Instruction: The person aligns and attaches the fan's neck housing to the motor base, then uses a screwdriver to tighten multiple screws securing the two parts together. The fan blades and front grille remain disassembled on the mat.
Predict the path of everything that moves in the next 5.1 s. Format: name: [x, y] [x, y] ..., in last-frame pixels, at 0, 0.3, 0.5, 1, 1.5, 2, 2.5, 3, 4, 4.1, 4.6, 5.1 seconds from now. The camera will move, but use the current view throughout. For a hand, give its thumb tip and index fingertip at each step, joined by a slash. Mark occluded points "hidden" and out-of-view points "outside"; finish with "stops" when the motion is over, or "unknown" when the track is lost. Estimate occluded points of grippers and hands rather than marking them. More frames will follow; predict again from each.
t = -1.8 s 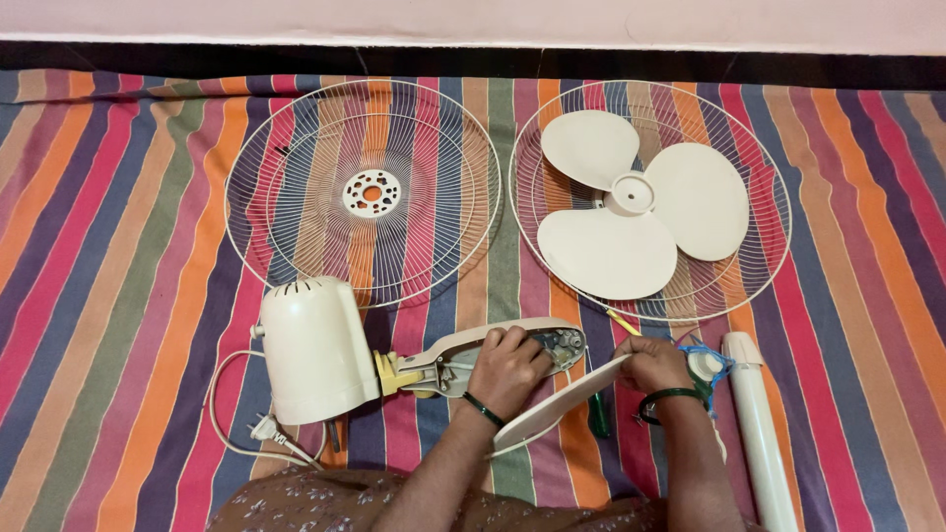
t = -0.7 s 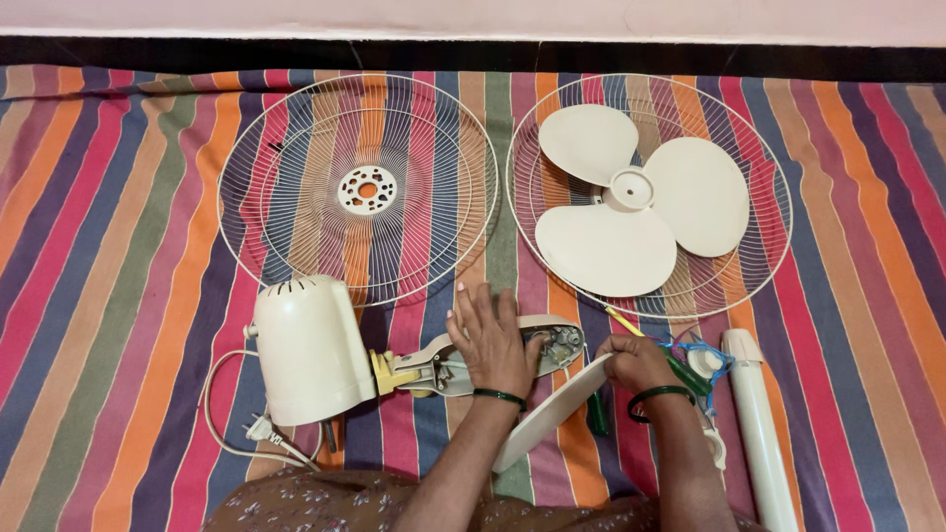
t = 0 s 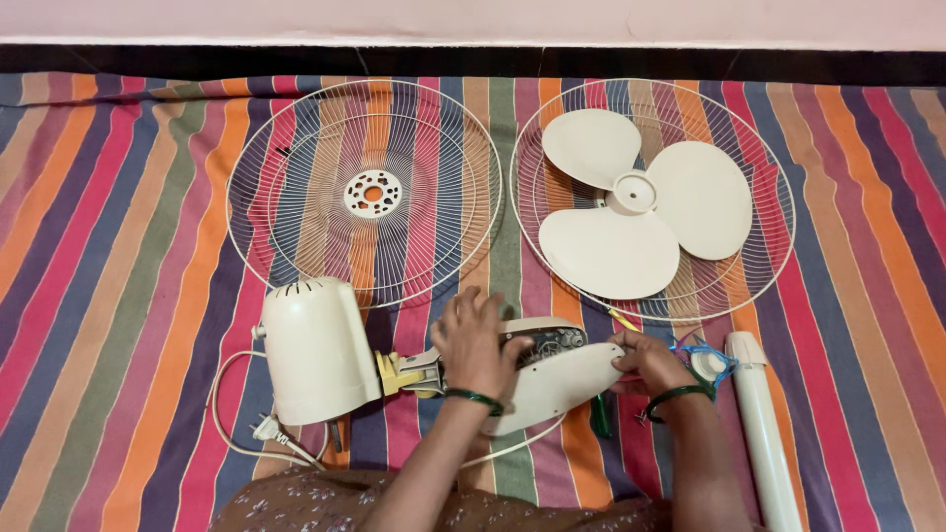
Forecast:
cream oval neck housing cover: [550, 387] [541, 378] [534, 370] [521, 362] [515, 361] [515, 358] [512, 359] [513, 358] [517, 358] [518, 358] [515, 358] [510, 362]
left hand: [529, 344]/[497, 297] [487, 371]/[475, 358] [468, 376]/[463, 357] [452, 374]/[446, 350] [446, 371]/[436, 357] [445, 375]/[440, 358] [448, 379]/[440, 355] [448, 378]/[436, 347] [451, 391]/[435, 345] stops
right hand: [612, 360]/[606, 351] [614, 355]/[605, 341] [604, 351]/[599, 340] [591, 347]/[595, 339] [587, 345]/[592, 338] [585, 344]/[592, 334] [582, 343]/[593, 332] [580, 343]/[584, 330] [572, 358]/[579, 321] [572, 357]/[578, 320] [575, 352]/[577, 321] [659, 357]/[656, 354]

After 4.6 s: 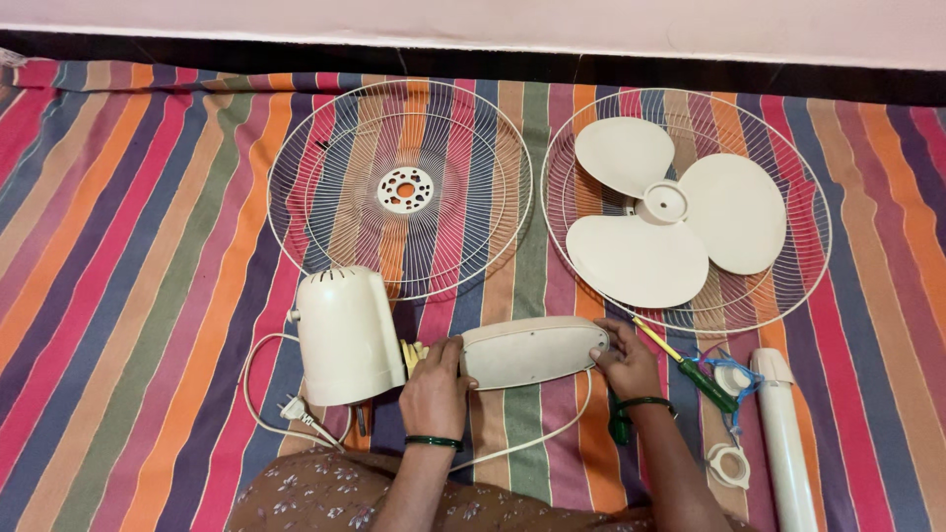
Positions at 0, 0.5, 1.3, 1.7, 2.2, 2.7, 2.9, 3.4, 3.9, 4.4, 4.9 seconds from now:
small green-handled screwdriver: [616, 415] [616, 415] [616, 415] [616, 415] [616, 415] [616, 415] [616, 415] [618, 394] [614, 374] [616, 369] [615, 365]
left hand: [471, 383]/[457, 340] [473, 382]/[455, 338] [469, 377]/[458, 338] [483, 367]/[485, 354] [526, 394]/[527, 384] [508, 386]/[502, 378] [475, 368]/[476, 357] [467, 359]/[462, 352] [471, 358]/[467, 353] stops
right hand: [593, 354]/[596, 323] [678, 362]/[675, 359] [670, 407]/[694, 405] [663, 370]/[668, 364] [544, 386]/[541, 384] [616, 370]/[615, 361] [636, 397]/[653, 383] [625, 390]/[632, 392] [624, 377]/[623, 368] [624, 371]/[619, 362] [623, 371]/[616, 362]

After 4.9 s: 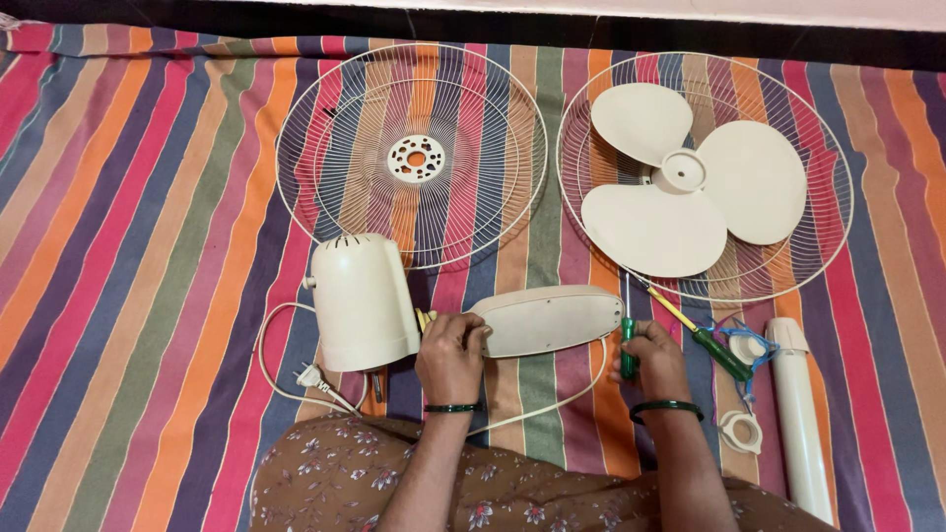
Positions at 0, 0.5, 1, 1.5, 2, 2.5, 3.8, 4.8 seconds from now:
small green-handled screwdriver: [628, 332] [606, 331] [522, 356] [514, 351] [509, 350] [499, 348] [490, 341] [489, 341]
right hand: [629, 343]/[623, 334] [609, 346]/[600, 331] [529, 373]/[527, 345] [521, 369]/[520, 343] [518, 369]/[515, 342] [506, 371]/[508, 347] [490, 354]/[503, 344] [490, 360]/[500, 349]

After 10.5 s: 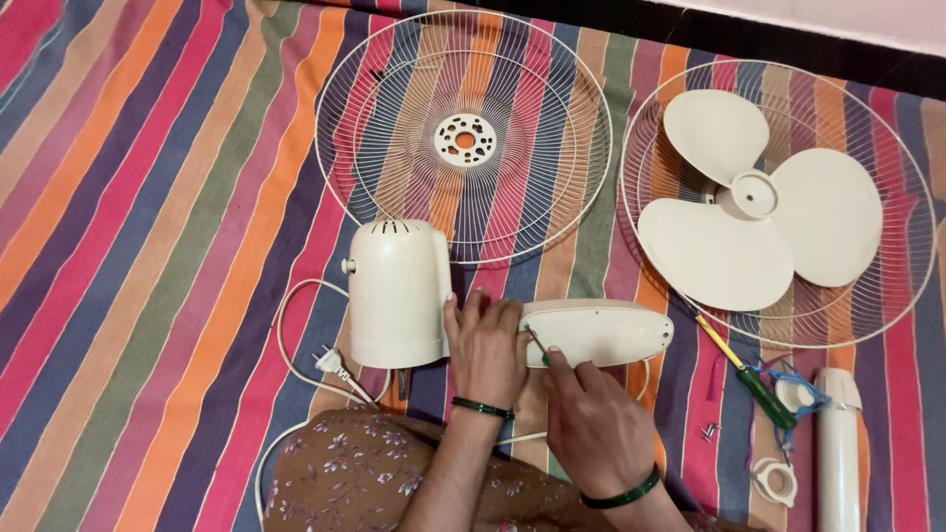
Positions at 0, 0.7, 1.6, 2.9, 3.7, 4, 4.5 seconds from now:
small green-handled screwdriver: [547, 356] [563, 371] [560, 373] [542, 349] [544, 349] [551, 348] [541, 344]
right hand: [552, 383]/[554, 351] [582, 364]/[571, 352] [570, 367]/[557, 356] [551, 374]/[555, 351] [557, 380]/[560, 352] [561, 346]/[554, 353] [545, 369]/[551, 356]

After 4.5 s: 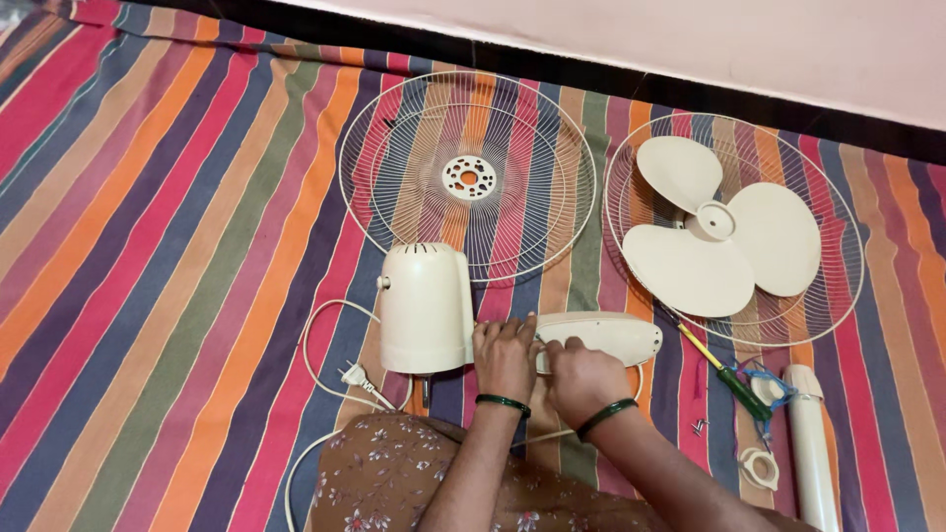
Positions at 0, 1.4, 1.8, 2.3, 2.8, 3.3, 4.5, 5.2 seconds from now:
small green-handled screwdriver: [548, 347] [546, 344] [570, 367] [546, 345] [572, 372] [550, 346] [548, 345] [567, 370]
right hand: [553, 369]/[558, 357] [561, 373]/[558, 344] [573, 351]/[558, 349] [559, 370]/[555, 346] [568, 354]/[558, 350] [566, 375]/[560, 350] [568, 372]/[563, 352] [566, 355]/[553, 352]

